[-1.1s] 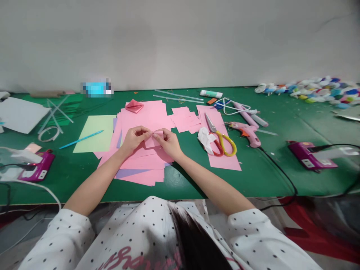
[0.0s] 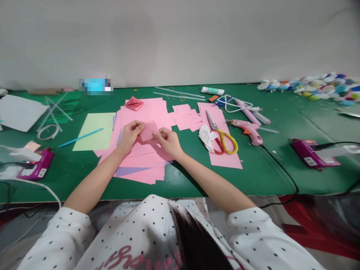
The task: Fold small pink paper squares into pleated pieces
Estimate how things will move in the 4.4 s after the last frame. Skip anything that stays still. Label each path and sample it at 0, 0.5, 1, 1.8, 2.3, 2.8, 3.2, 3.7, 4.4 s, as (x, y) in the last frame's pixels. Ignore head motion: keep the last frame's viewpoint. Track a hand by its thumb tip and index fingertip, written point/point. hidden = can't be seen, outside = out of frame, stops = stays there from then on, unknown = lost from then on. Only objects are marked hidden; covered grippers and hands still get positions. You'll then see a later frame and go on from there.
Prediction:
small folded pink paper square: (148, 131) (148, 131) (148, 133) (147, 136) (147, 136) (149, 143) stops
left hand: (147, 124)/(145, 127) (147, 125)/(146, 126) (148, 125)/(147, 126) (149, 126)/(149, 127) (149, 126)/(148, 128) (154, 133)/(153, 136) stops
right hand: (153, 133)/(154, 137) (152, 133)/(154, 138) (152, 134)/(154, 139) (149, 139)/(152, 142) (148, 139)/(153, 143) (154, 131)/(156, 136) stops

